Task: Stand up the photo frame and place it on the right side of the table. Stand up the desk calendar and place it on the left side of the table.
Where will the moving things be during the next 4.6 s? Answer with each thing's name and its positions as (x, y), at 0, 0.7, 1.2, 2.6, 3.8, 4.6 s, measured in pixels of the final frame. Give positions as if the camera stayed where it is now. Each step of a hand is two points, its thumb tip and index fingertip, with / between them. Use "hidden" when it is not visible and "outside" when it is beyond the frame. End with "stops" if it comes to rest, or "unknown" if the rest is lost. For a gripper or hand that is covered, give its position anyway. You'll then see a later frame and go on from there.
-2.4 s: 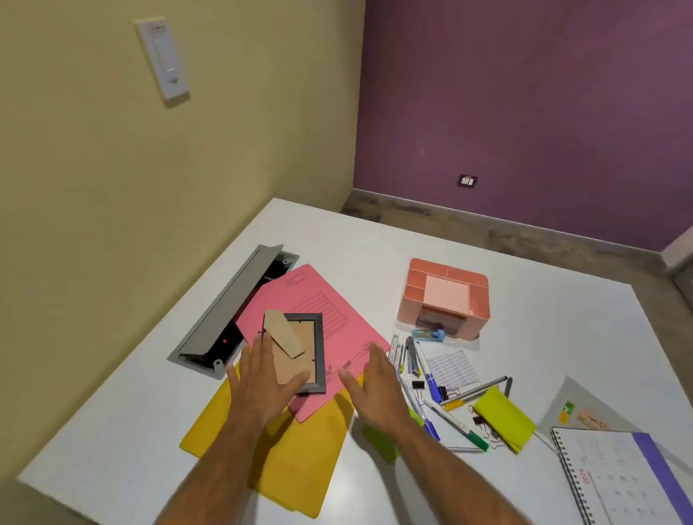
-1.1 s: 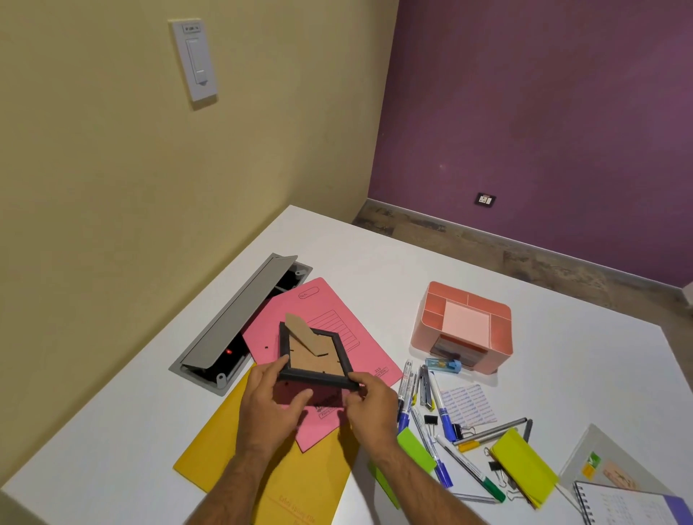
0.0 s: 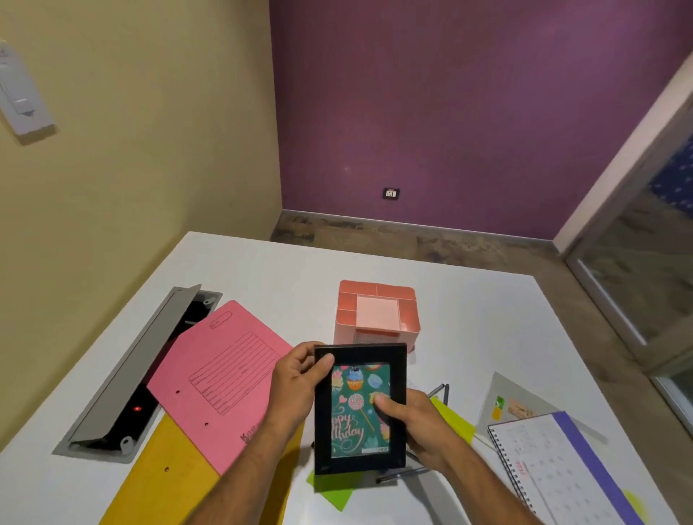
black photo frame: (361, 408) (516, 371) (558, 306) (538, 279) stops
spiral desk calendar: (561, 473) (561, 473) (561, 473) (561, 473) (547, 492) (540, 472)
left hand: (327, 357)/(331, 353) (454, 347)/(450, 344) (478, 338)/(467, 316) (480, 350)/(462, 326) (543, 479)/(508, 471) (523, 463)/(518, 456)
right hand: (374, 401)/(366, 395) (517, 380)/(517, 376) (559, 318)/(556, 316) (539, 309)/(557, 302) (584, 482)/(615, 485) (581, 471)/(594, 473)

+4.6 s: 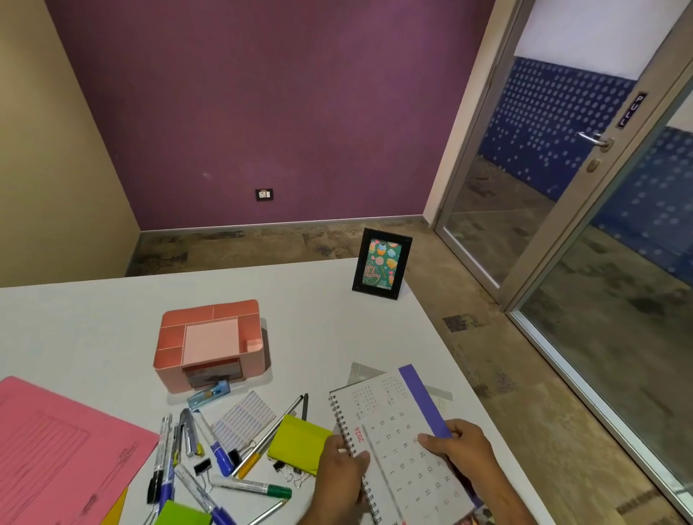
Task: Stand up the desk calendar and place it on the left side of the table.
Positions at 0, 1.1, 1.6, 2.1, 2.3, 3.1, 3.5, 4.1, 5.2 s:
spiral desk calendar: (403, 448) (304, 379) (278, 380) (261, 390) (259, 390) (245, 393) (238, 397) (176, 386) outside
left hand: (362, 462)/(359, 454) (244, 367)/(245, 358) (195, 388)/(195, 371) (175, 402)/(174, 380) (172, 404)/(170, 380) (148, 406)/(144, 381) (139, 405)/(130, 379) (15, 409)/(9, 414) outside
right hand: (417, 444)/(431, 440) (297, 420)/(303, 395) (323, 371)/(337, 353) (311, 372)/(324, 370) (308, 375)/(320, 373) (291, 378)/(302, 378) (284, 377)/(278, 380) (214, 368)/(206, 364) (20, 268)/(11, 255)

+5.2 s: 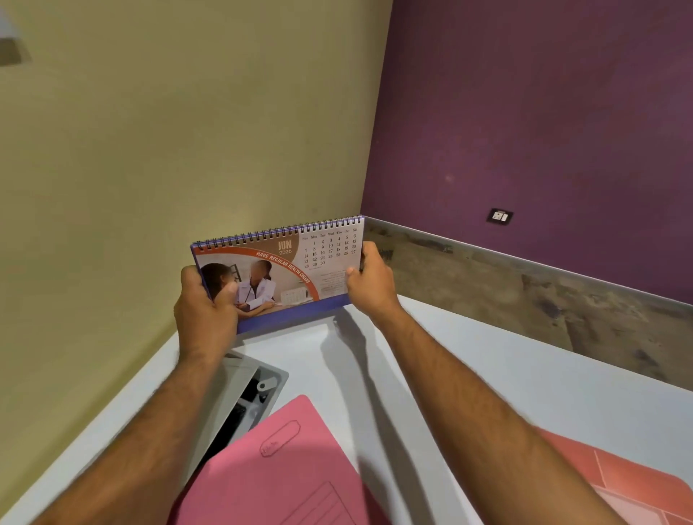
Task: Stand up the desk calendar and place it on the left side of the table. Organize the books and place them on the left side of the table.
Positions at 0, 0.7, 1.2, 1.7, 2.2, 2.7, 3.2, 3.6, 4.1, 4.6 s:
spiral desk calendar: (281, 275) (260, 272) (261, 273) (284, 267) stops
left hand: (229, 284)/(212, 274) (220, 282)/(201, 275) (217, 273)/(179, 276) (323, 280)/(286, 248) outside/(523, 399) outside unknown
right hand: (356, 270)/(352, 250) (332, 282)/(330, 255) (362, 288)/(358, 250) (428, 286)/(447, 246) outside/(670, 438) outside unknown

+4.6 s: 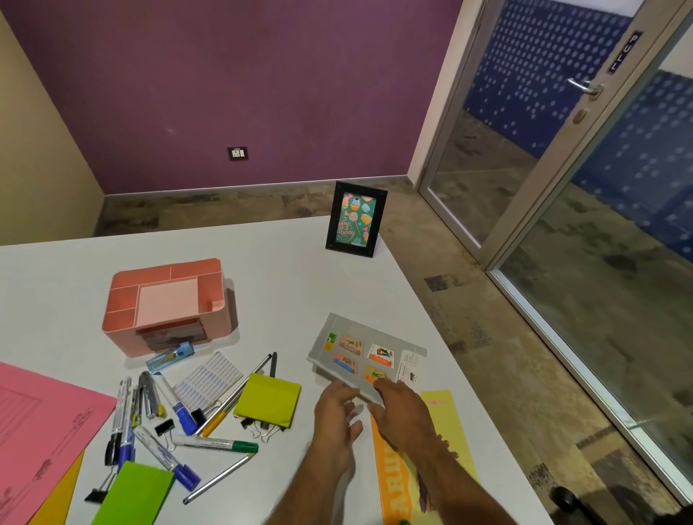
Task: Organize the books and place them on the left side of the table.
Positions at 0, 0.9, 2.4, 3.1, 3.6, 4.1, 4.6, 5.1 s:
grey notebook with motorbike cover: (366, 357) (343, 340) (332, 360) (303, 356) (359, 374) (353, 384) (332, 352) hidden
yellow notebook with headdress cover: (424, 460) (424, 460) (354, 398) (327, 411) (337, 424) (334, 435) (299, 414) (114, 328)
left hand: (357, 392)/(354, 380) (316, 361)/(312, 346) (347, 406)/(331, 366) (297, 435)/(290, 376) (283, 439)/(294, 409) (288, 441)/(292, 420) (239, 437)/(252, 400) (79, 373)/(71, 337)
right hand: (369, 399)/(373, 382) (385, 351)/(371, 348) (371, 355)/(375, 326) (336, 385)/(373, 363) (356, 422)/(367, 402) (346, 444)/(351, 425) (314, 438)/(323, 405) (181, 353)/(186, 319)

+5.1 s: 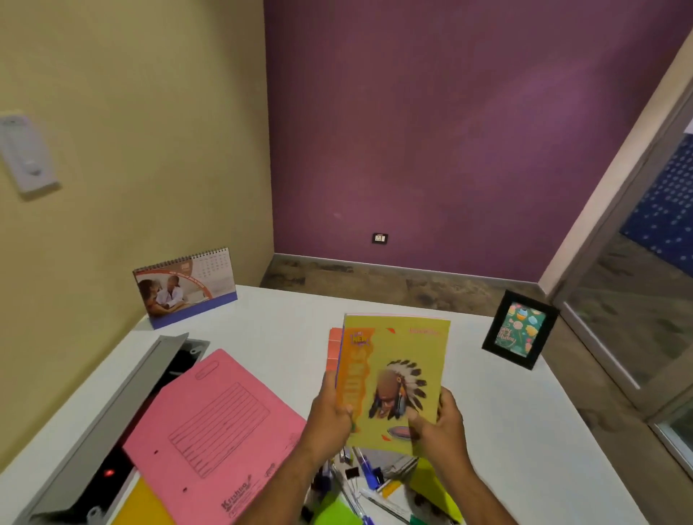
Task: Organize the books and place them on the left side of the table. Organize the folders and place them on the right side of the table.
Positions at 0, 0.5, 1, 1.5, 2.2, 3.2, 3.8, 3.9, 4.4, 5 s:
yellow notebook with headdress cover: (392, 381) (284, 316) (268, 303) (265, 315) (265, 311) (257, 322) stops
pink folder: (219, 431) (219, 431) (219, 431) (219, 431) (219, 431) (229, 438) (230, 445) (234, 446) (260, 445) (276, 398)
left hand: (346, 404)/(348, 376) (251, 335)/(264, 322) (243, 312)/(246, 304) (244, 327)/(240, 318) (247, 330)/(232, 310) (218, 396)/(196, 387) (174, 458)/(157, 462) (168, 461)/(172, 462) (191, 449)/(186, 443) (201, 383)/(194, 374)
right hand: (407, 414)/(417, 387) (310, 346)/(312, 325) (291, 319)/(292, 314) (284, 332)/(290, 329) (280, 331)/(291, 329) (267, 418)/(285, 403) (283, 431)/(290, 419) (289, 427)/(291, 419) (322, 444)/(317, 441) (315, 439)/(313, 421)

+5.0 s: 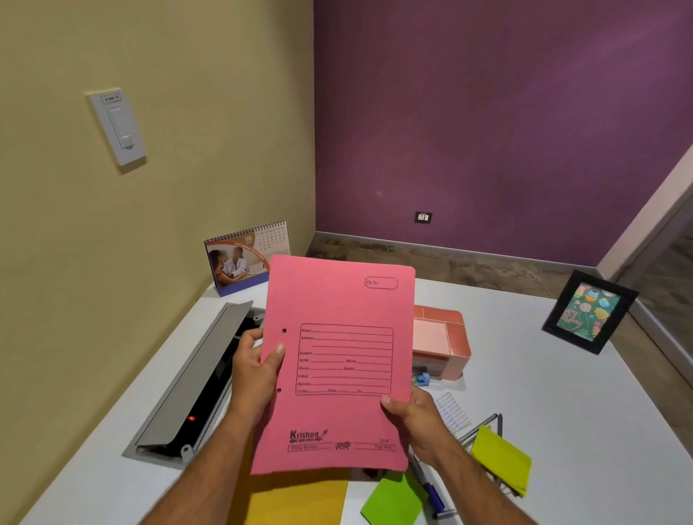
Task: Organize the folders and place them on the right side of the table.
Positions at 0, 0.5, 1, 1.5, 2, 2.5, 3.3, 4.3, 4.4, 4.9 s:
pink folder: (339, 364) (405, 363) (427, 376) (419, 379) (382, 376) (396, 377) (426, 398) (552, 383) (559, 380) (517, 347)
yellow folder: (295, 496) (295, 496) (289, 470) (288, 463) (303, 406) (345, 356) (495, 339) outside outside (629, 301)
left hand: (282, 343)/(274, 335) (257, 456)/(224, 428) (255, 483)/(201, 450) (224, 420)/(224, 416) (254, 360)/(252, 352) (349, 386)/(334, 366) (382, 413)/(371, 390) (513, 371)/(507, 349) (521, 360)/(519, 342) (513, 327)/(491, 324)
right hand: (384, 403)/(381, 386) (437, 412)/(435, 395) (461, 430)/(462, 412) (457, 434)/(455, 414) (429, 430)/(424, 407) (439, 435)/(444, 410) (490, 446)/(493, 431) (632, 416)/(635, 402) (638, 409)/(642, 395) (581, 355)/(584, 343)

